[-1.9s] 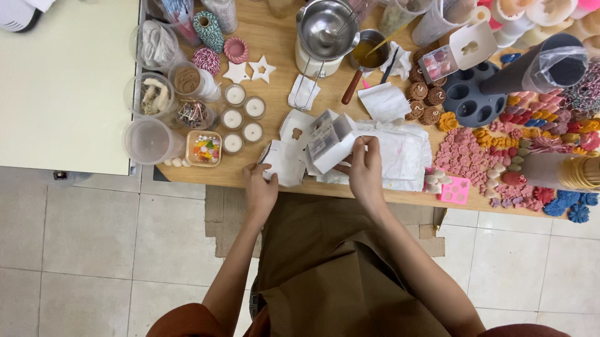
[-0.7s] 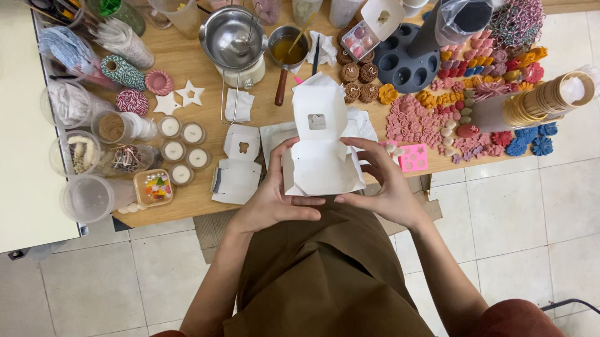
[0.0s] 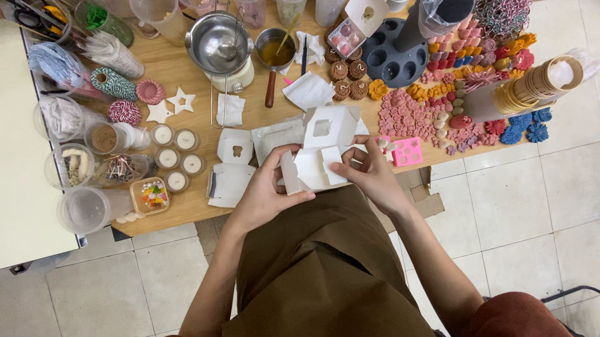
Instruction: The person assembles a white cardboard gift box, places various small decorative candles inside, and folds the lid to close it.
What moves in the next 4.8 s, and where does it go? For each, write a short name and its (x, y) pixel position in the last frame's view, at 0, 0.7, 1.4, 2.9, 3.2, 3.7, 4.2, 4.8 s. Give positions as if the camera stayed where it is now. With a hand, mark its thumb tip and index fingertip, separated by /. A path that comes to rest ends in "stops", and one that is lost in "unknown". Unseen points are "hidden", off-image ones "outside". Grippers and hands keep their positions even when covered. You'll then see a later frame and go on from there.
white gift box with square window: (319, 157) (313, 150) (324, 154) (291, 154) (295, 154) (293, 154) (307, 151) (313, 146)
white cotton wad: hidden hidden hidden (562, 102) (557, 99) (599, 92) (347, 136) hidden
left hand: (313, 196)/(300, 149) (311, 171)/(281, 137) (330, 192)/(308, 145) (293, 189)/(277, 139) (300, 190)/(286, 139) (296, 190)/(279, 137) (314, 192)/(286, 141) (312, 184)/(292, 145)
right hand: (337, 165)/(344, 143) (327, 165)/(334, 147) (327, 155)/(334, 158) (554, 108)/(567, 103) (551, 108)/(555, 107) outside (348, 155)/(350, 146) (318, 170)/(313, 159)

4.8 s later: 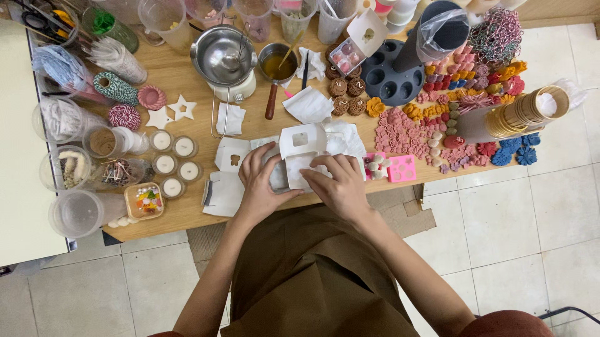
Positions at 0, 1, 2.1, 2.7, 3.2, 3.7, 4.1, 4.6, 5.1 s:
white gift box with square window: (304, 157) (319, 153) (410, 121) (396, 112) (425, 124) (441, 136) (445, 132) (444, 132) (458, 121)
white cotton wad: hidden (312, 169) (410, 128) (398, 116) (430, 130) (447, 142) (450, 137) (450, 137) (462, 133)
left hand: (303, 194)/(284, 156) (316, 196)/(296, 155) (416, 153)/(391, 121) (407, 141)/(382, 110) (441, 149)/(412, 126) (463, 157)/(434, 146) (467, 153)/(435, 144) (467, 152)/(436, 143) (475, 149)/(441, 135)
right hand: (308, 181)/(303, 170) (314, 178)/(310, 163) (450, 87)/(451, 82) (437, 91)/(441, 84) (577, 66)/(567, 53) (454, 96)/(449, 89) (446, 93)/(444, 88) (456, 91)/(453, 88) (523, 122)/(519, 117)

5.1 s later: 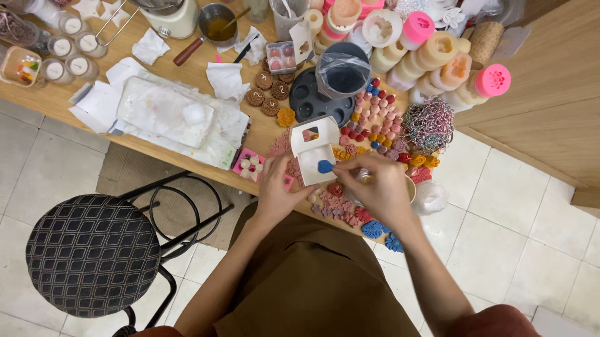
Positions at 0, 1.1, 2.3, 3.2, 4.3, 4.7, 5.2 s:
white gift box with square window: (316, 150) (311, 159) (137, 101) (133, 87) (139, 92) (142, 99) (232, 141)
small blue candle: (324, 167) (298, 169) (141, 115) (129, 102) (140, 104) (150, 112) (236, 154)
white cotton wad: (314, 164) (303, 178) (148, 112) (140, 98) (149, 102) (159, 110) (246, 151)
white cotton wad: (194, 113) (194, 113) (194, 113) (158, 110) (152, 116) (165, 123) (248, 168)
left hand: (317, 187)/(294, 154) (310, 197)/(290, 161) (167, 139)/(119, 111) (161, 126)/(139, 104) (164, 125)/(113, 99) (175, 133)/(114, 95) (257, 180)/(208, 141)
right hand: (338, 171)/(339, 166) (307, 173)/(311, 171) (204, 108)/(205, 95) (158, 97)/(163, 75) (169, 111)/(178, 87) (384, 130)/(382, 120) (368, 146)/(370, 138)

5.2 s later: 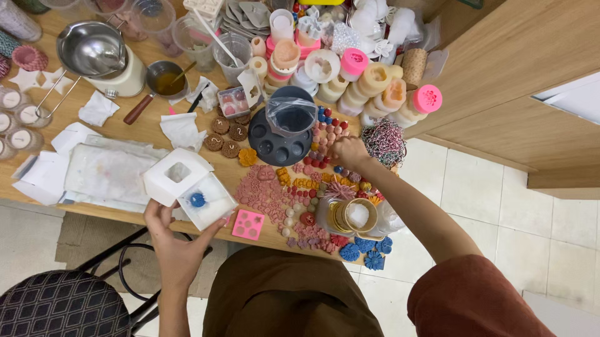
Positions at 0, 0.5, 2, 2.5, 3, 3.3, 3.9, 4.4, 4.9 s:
white gift box with square window: (190, 187) (254, 185) (277, 178) (192, 164) (108, 166) (107, 165) (106, 163) (113, 163) (105, 163)
small blue candle: (197, 199) (254, 198) (265, 191) (193, 177) (115, 180) (117, 175) (121, 174) (124, 176) (110, 180)
small red candle: hidden hidden (277, 189) (210, 169) (127, 167) (131, 164) (133, 162) (136, 164) (121, 168)
white cotton wad: (206, 194) (264, 193) (274, 193) (202, 176) (122, 174) (124, 170) (128, 168) (130, 171) (116, 175)
white cotton wad: (212, 211) (268, 210) (278, 204) (210, 188) (137, 182) (134, 181) (137, 179) (144, 180) (128, 183)
white cotton wad: hidden hidden hidden hidden hidden hidden (359, 206) (369, 192) (142, 172)
left hand: (222, 221)/(165, 191) (278, 220)/(228, 189) (282, 219)/(242, 173) (219, 197)/(173, 173) (148, 189)/(91, 185) (147, 189)/(92, 178) (150, 191)/(95, 178) (152, 195)/(91, 179) (134, 186)/(54, 161)
right hand: (331, 165)/(331, 157) (331, 157)/(335, 150) (284, 192)/(285, 183) (343, 173)/(348, 160) (376, 188)/(381, 178) (384, 198)/(384, 188) (366, 207)/(365, 200) (380, 192)/(373, 179) (147, 167)/(149, 160)

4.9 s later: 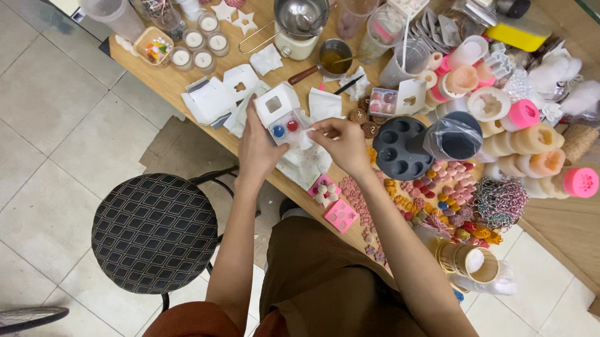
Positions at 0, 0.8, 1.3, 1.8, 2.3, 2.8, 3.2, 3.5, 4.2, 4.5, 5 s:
white gift box with square window: (282, 115) (283, 111) (284, 110) (286, 111) (285, 109) (280, 112) (281, 120) (299, 131) (438, 200) (411, 195) (407, 198)
small blue candle: (278, 131) (278, 126) (281, 125) (282, 126) (284, 125) (281, 127) (283, 133) (302, 139) (435, 207) (410, 203) (406, 206)
small red candle: (292, 125) (293, 123) (294, 121) (296, 123) (297, 122) (295, 123) (297, 129) (314, 134) (449, 210) (422, 204) (419, 207)
white cotton wad: (285, 129) hidden hidden hidden hidden (287, 125) (290, 132) (308, 137) (441, 209) (416, 205) (412, 207)
white cotton wad: (287, 139) hidden hidden hidden hidden (290, 138) (287, 144) (305, 151) (435, 221) (410, 217) (408, 220)
white cotton wad: (304, 137) (291, 140) (292, 138) (294, 137) (294, 133) (298, 136) (296, 142) (314, 147) (446, 223) (421, 217) (419, 220)
left hand: (290, 145)/(250, 96) (283, 131)/(256, 95) (287, 133)/(260, 94) (287, 138)/(266, 97) (289, 138)/(266, 99) (287, 137)/(262, 100) (296, 159)/(268, 121) (313, 162)/(290, 127) (437, 232)/(423, 189) (415, 228)/(396, 185) (413, 232)/(394, 190)
right hand: (312, 135)/(314, 129) (296, 136)/(298, 132) (294, 138)/(298, 125) (299, 134)/(301, 127) (304, 134)/(304, 127) (340, 196)/(347, 186) (528, 286)/(537, 276) (559, 268)/(559, 258) (514, 233)/(510, 224) (486, 219)/(484, 210) (447, 203)/(454, 187)

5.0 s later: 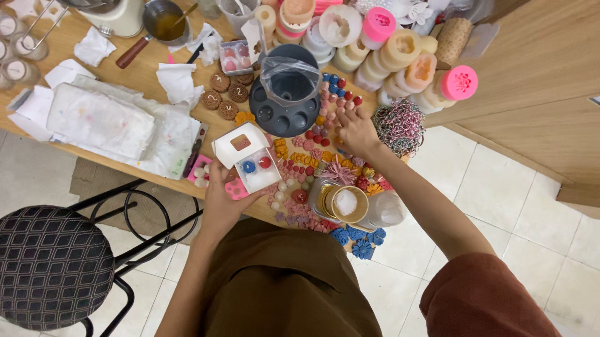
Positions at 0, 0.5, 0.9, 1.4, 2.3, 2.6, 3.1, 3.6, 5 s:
white gift box with square window: (247, 158) (245, 158) (244, 157) (262, 147) (264, 144) (259, 142) (137, 113) (56, 114) (79, 99)
small blue candle: (248, 167) (245, 168) (244, 168) (255, 156) (251, 153) (247, 151) (141, 122) (75, 128) (79, 108)
small red candle: (264, 163) (261, 163) (260, 163) (272, 151) (269, 151) (266, 149) (159, 111) (91, 115) (97, 101)
small yellow candle: hidden hidden hidden (276, 173) (253, 169) (245, 169) (157, 137) (93, 139) (90, 123)
white cotton wad: (257, 166) (254, 166) (253, 167) (264, 154) (260, 153) (257, 151) (150, 116) (83, 122) (88, 105)
white cotton wad: (256, 181) (253, 182) (253, 181) (264, 170) hidden hidden hidden hidden hidden
white cotton wad: (269, 177) (266, 177) (266, 176) (277, 163) hidden hidden (172, 127) (104, 127) (106, 118)
left hand: (264, 192)/(231, 154) (261, 192)/(227, 156) (261, 192)/(226, 154) (272, 183)/(232, 139) (264, 183)/(233, 133) (261, 180)/(228, 129) (169, 148)/(101, 113) (109, 151)/(35, 130) (103, 135)/(48, 92)
right hand: (340, 145)/(341, 126) (334, 140)/(338, 129) (336, 142)/(338, 128) (275, 183)/(284, 169) (257, 178)/(262, 171) (250, 178)/(256, 167) (342, 204)/(346, 193) (337, 211)/(335, 204) (140, 170)/(142, 156)

